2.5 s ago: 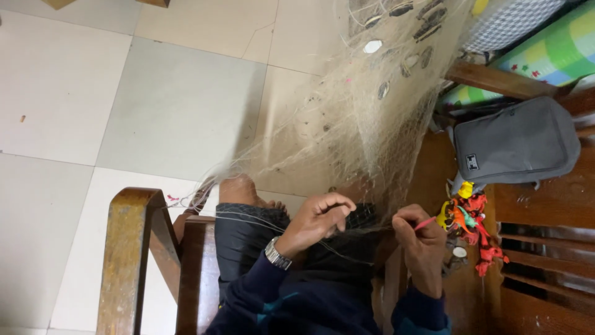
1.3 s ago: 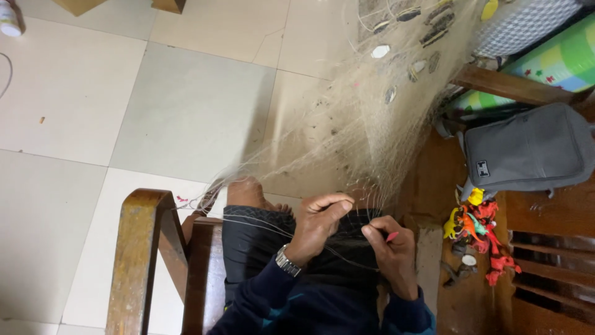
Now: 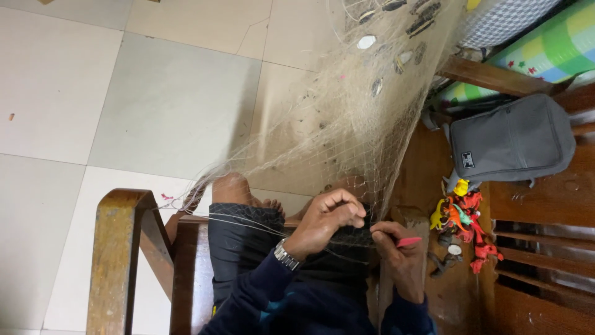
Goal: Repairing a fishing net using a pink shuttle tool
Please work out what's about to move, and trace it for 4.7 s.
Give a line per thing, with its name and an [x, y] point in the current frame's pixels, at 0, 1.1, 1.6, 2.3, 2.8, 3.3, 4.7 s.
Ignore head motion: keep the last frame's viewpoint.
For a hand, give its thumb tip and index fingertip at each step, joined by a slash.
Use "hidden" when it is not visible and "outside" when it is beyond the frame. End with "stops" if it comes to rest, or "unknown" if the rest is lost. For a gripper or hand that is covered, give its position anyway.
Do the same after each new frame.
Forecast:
pink netting shuttle: [407, 242] [394, 230] [322, 302] [242, 297] [359, 212] [349, 211] [219, 289]
translucent fishing net: [367, 116] [364, 114] [360, 120] [358, 118] [352, 116] [354, 118] [357, 121]
left hand: [359, 204]/[361, 211] [345, 207]/[347, 211] [333, 212]/[345, 218] [335, 213]/[336, 215] [330, 209]/[332, 214] [329, 211]/[333, 214] [330, 217]/[331, 214]
right hand: [377, 233]/[372, 232] [365, 224]/[361, 223] [324, 294]/[313, 281] [201, 331]/[195, 333] [363, 215]/[361, 207] [354, 212]/[353, 207] [236, 276]/[228, 281]

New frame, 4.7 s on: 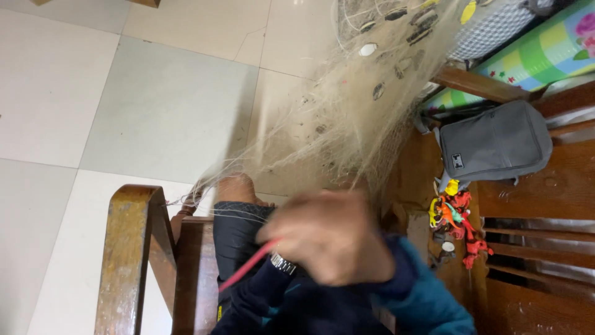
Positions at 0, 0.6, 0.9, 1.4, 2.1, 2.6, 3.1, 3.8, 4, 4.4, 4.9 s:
pink netting shuttle: [263, 252] [292, 192] [357, 199] [342, 191] [379, 203] [445, 182] [468, 190] [391, 167] [392, 168] [393, 165] [386, 170]
left hand: [339, 207]/[339, 205] [289, 205]/[310, 199] [333, 196]/[331, 199] [348, 200]/[350, 202] [344, 198]/[346, 201] [345, 198]/[347, 203] [346, 199]/[346, 205] [346, 197]/[348, 202] [347, 197]/[349, 203] stops
right hand: [280, 238]/[269, 246] [269, 225]/[261, 220] [369, 199]/[364, 194] [356, 202]/[355, 181] [378, 193]/[367, 186] [455, 186]/[445, 179] [457, 186]/[453, 196] [384, 180]/[370, 176] [383, 181]/[367, 180] [386, 176]/[370, 179] [379, 180]/[361, 185]

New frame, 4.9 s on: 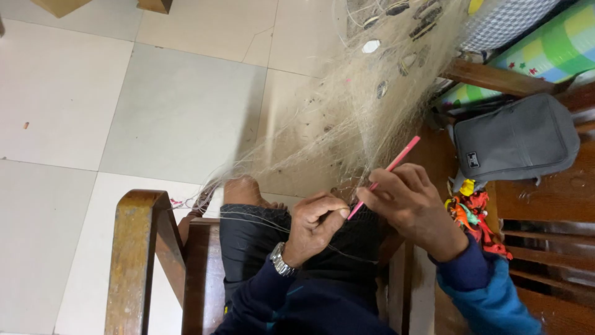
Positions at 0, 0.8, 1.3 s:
pink netting shuttle: [384, 176] [325, 286] [218, 334]
left hand: [347, 206]/[349, 213] [337, 205]/[339, 211] [326, 215]/[326, 221]
right hand: [377, 187]/[359, 192] outside [229, 333]/[236, 327]

